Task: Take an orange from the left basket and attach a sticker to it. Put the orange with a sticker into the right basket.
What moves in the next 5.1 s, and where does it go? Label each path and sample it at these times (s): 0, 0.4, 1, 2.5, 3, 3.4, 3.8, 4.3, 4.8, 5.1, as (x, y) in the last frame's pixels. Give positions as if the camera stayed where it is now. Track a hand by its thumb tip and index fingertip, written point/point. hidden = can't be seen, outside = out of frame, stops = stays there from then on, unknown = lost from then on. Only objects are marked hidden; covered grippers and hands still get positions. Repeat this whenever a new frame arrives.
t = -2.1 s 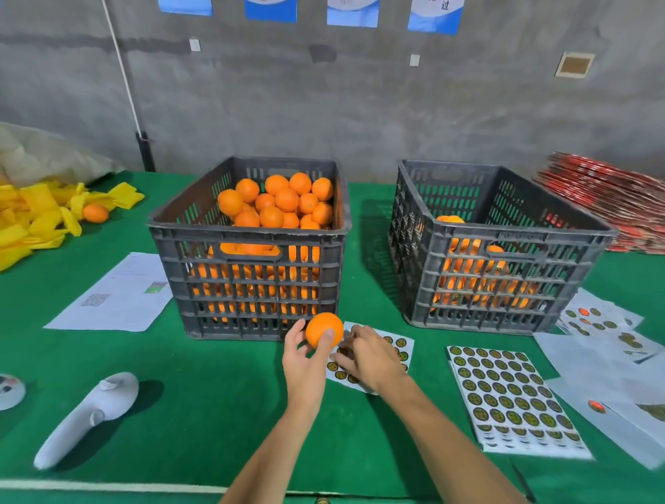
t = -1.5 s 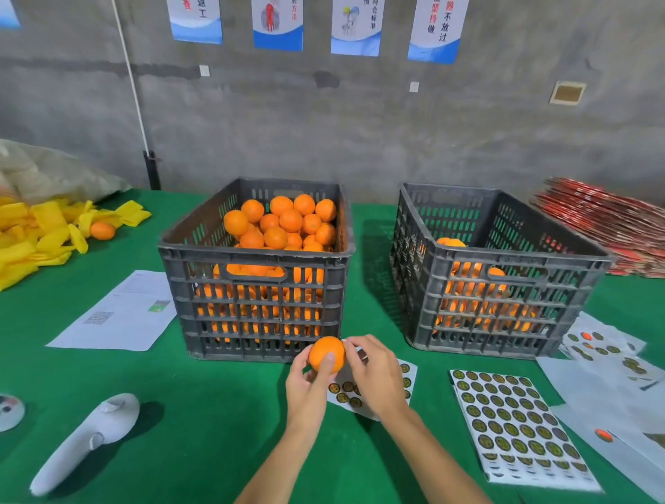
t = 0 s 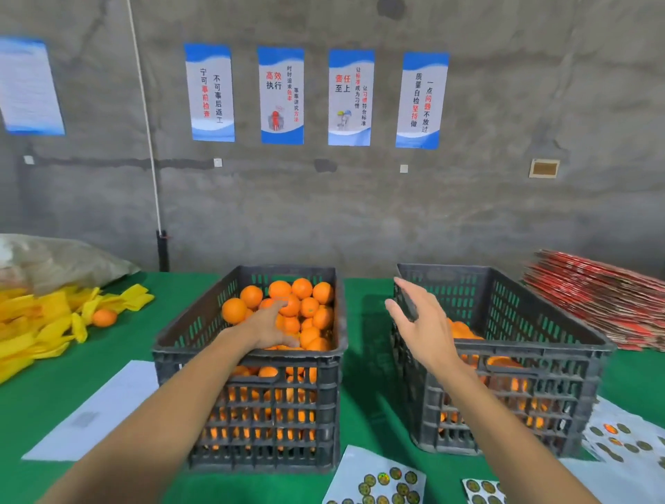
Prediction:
orange: hidden hidden hidden (337, 479) (332, 477) (328, 478) (328, 478) (328, 479) (330, 483) (341, 499)
small white sticker sheet: (374, 486) (374, 486) (374, 486) (374, 486) (374, 486) (374, 486) (372, 499) (373, 494) (376, 503) (376, 503)
right hand: (390, 303)/(397, 281) (314, 314)/(315, 289) (330, 315)/(332, 296) (357, 485)/(362, 486) (357, 485)/(359, 476) outside/(363, 475) (358, 492)/(361, 482) (371, 470)/(368, 478) (382, 464)/(377, 476) (371, 464)/(372, 459)

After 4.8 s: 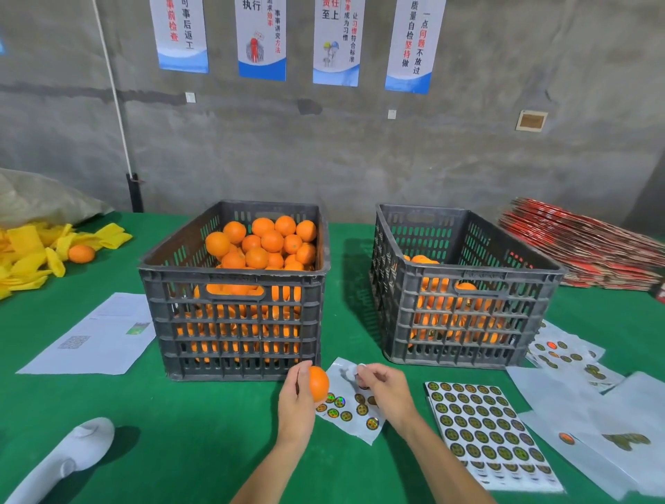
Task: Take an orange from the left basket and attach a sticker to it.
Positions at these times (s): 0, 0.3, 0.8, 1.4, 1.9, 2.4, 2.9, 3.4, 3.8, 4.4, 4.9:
orange: (314, 385) (323, 394) (325, 406) (327, 408) (327, 407) (338, 365) (340, 337) (411, 237) (420, 254) hidden hidden
round sticker: hidden hidden hidden (347, 384) (348, 385) (351, 344) hidden hidden hidden hidden hidden
left hand: (306, 366)/(314, 361) (322, 366)/(333, 367) (336, 380)/(339, 380) (336, 381)/(339, 385) (339, 379)/(340, 381) (342, 333)/(342, 346) (344, 305)/(350, 316) (356, 232)/(358, 231) (299, 218)/(304, 223) (221, 280)/(212, 276) unknown
right hand: (360, 369)/(355, 379) (350, 370)/(350, 366) (346, 391)/(349, 386) (347, 392)/(349, 390) (354, 392)/(353, 391) (351, 348)/(351, 346) (342, 353)/(344, 316) (396, 253)/(424, 222) (404, 248)/(420, 226) (266, 246)/(276, 215) (259, 243)/(266, 217)

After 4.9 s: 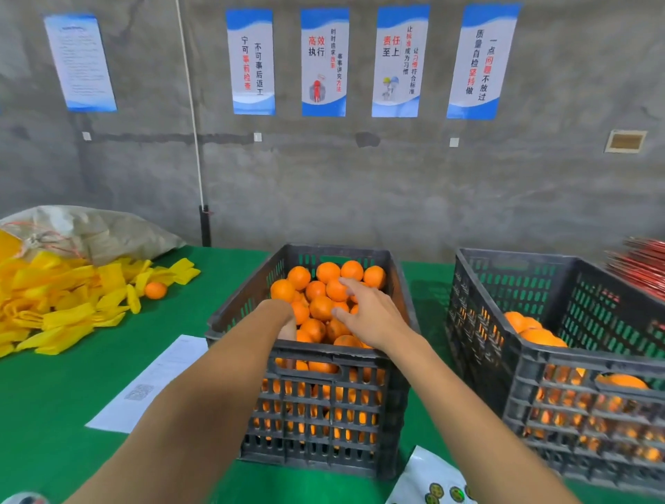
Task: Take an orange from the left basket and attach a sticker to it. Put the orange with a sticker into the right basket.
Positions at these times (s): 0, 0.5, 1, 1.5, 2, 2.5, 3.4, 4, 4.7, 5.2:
orange: hidden hidden (422, 346) (426, 491) (411, 482) (418, 479) outside outside outside outside
small white sticker sheet: (431, 485) (431, 485) (431, 485) (431, 485) (431, 485) (431, 485) outside outside outside outside
right hand: (333, 307)/(340, 274) (361, 298)/(365, 270) (449, 369)/(450, 344) (443, 496)/(440, 481) (441, 483)/(439, 492) (444, 480)/(442, 494) (453, 466)/(446, 466) (451, 467)/(444, 468) (453, 472)/(447, 475) (452, 483)/(454, 503)

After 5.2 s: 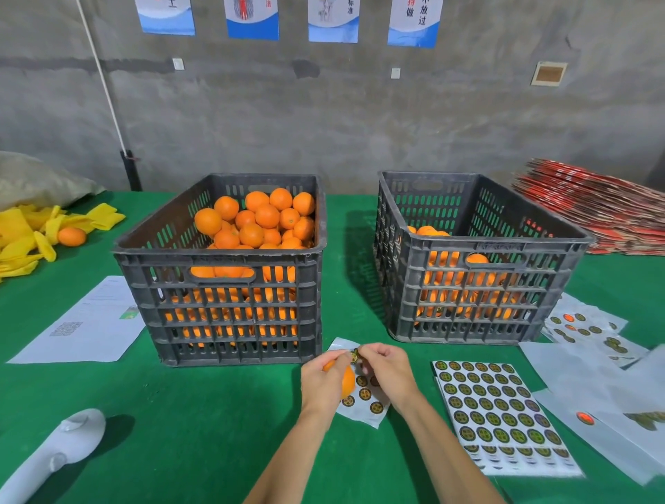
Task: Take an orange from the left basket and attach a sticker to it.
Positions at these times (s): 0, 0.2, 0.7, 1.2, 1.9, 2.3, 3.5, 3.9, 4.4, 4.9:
orange: (341, 379) (338, 380) (324, 378) (323, 378) (350, 319) (358, 290) hidden hidden hidden hidden
round sticker: (355, 354) (370, 347) hidden hidden (357, 290) (382, 262) hidden hidden hidden hidden
left hand: (348, 354)/(352, 353) (344, 357)/(347, 355) (326, 351)/(326, 349) (327, 350)/(327, 351) (349, 287)/(357, 289) (338, 255)/(358, 257) (274, 229)/(271, 224) unknown
right hand: (359, 353)/(358, 365) (370, 350)/(371, 361) (348, 358)/(345, 366) (352, 348)/(361, 335) (366, 288)/(363, 292) (387, 265)/(379, 265) (434, 198)/(426, 190) (351, 221)/(340, 212) (356, 250)/(346, 241) (367, 351)/(355, 359)

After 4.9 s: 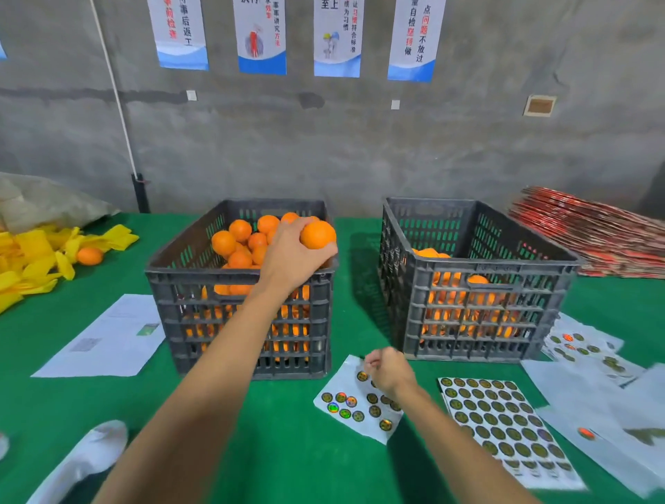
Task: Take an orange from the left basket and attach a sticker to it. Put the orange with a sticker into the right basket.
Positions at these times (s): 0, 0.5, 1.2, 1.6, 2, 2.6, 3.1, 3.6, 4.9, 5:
orange: (318, 236) (364, 341) (348, 340) (369, 269) (427, 224) hidden hidden hidden hidden hidden
orange: (223, 243) (223, 243) (223, 243) (223, 243) (223, 243) (223, 243) hidden hidden (360, 360) (359, 368)
left hand: (337, 244)/(318, 221) (371, 357)/(363, 317) (361, 343)/(349, 317) (373, 258)/(374, 248) (359, 222)/(350, 212) (254, 245)/(245, 234) (228, 249)/(237, 227) (229, 238)/(232, 222) (372, 363)/(349, 343) (370, 371)/(352, 353)
right hand: (375, 367)/(364, 374) (362, 370)/(362, 376) (360, 330)/(364, 317) (380, 261)/(371, 255) (418, 221)/(436, 206) (334, 220)/(330, 204) (277, 230)/(272, 214) (282, 227)/(277, 214) (393, 364)/(380, 354) (389, 372)/(380, 363)

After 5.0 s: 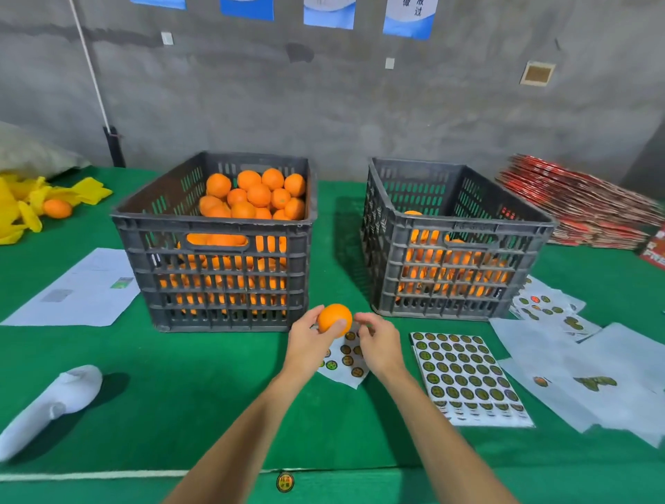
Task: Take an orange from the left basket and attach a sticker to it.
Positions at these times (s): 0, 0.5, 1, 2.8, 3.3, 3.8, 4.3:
orange: (335, 320) (323, 323) (326, 320) (441, 213) stops
round sticker: hidden (349, 337) (335, 311) hidden (429, 207) (429, 207) hidden
left hand: (345, 323)/(328, 308) (327, 320)/(322, 317) (329, 316)/(327, 307) unknown
right hand: (364, 326)/(355, 317) (348, 337)/(348, 333) (341, 305)/(337, 304) (310, 187)/(304, 177) (310, 186)/(303, 175) (329, 204)/(320, 194) (368, 260)/(357, 250)

